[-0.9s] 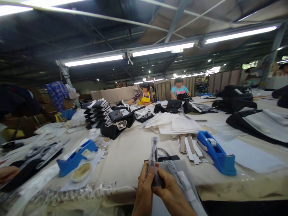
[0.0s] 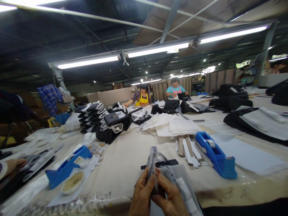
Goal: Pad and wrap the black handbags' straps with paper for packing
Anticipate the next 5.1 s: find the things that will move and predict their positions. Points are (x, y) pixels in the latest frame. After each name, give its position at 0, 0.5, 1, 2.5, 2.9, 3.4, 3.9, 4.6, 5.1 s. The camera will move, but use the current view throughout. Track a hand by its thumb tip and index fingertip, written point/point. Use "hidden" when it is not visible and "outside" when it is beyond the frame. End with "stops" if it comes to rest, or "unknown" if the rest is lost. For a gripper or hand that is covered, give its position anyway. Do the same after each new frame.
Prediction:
black strap wrapped in translucent paper: (153, 168) (155, 166) (157, 165) (158, 173) (159, 175) (159, 174) (153, 176) (169, 164) (168, 158)
left hand: (154, 173)/(158, 171) (158, 170)/(160, 172) (161, 169)/(164, 171) (154, 155)/(160, 159) (153, 153)/(160, 159) (160, 163)/(163, 162) (157, 160)/(158, 157) (144, 151)/(149, 152) (143, 155)/(145, 151)

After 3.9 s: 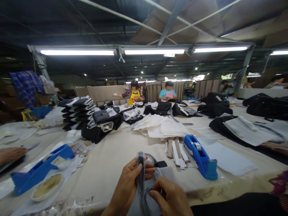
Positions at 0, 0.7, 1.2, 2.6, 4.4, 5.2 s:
black strap wrapped in translucent paper: (141, 180) (159, 167) (159, 162) (144, 168) (129, 162) (132, 162)
left hand: (147, 163)/(148, 160) (134, 153)/(139, 154) (132, 157)/(135, 153) (129, 148)/(132, 139) (133, 156)/(136, 151) (132, 152)/(137, 154)
right hand: (152, 193)/(156, 198) (152, 162)/(152, 164) (147, 150)/(150, 151) (149, 187)/(150, 185) (133, 175)/(129, 168) unknown

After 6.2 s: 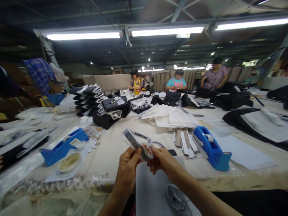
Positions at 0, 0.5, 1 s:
black strap wrapped in translucent paper: (140, 147) (143, 153) (145, 159)
left hand: (143, 147)/(145, 146) (142, 147)/(143, 142) (148, 160)/(150, 153)
right hand: (149, 145)/(146, 158) (151, 158)/(151, 166) (150, 165)/(149, 170)

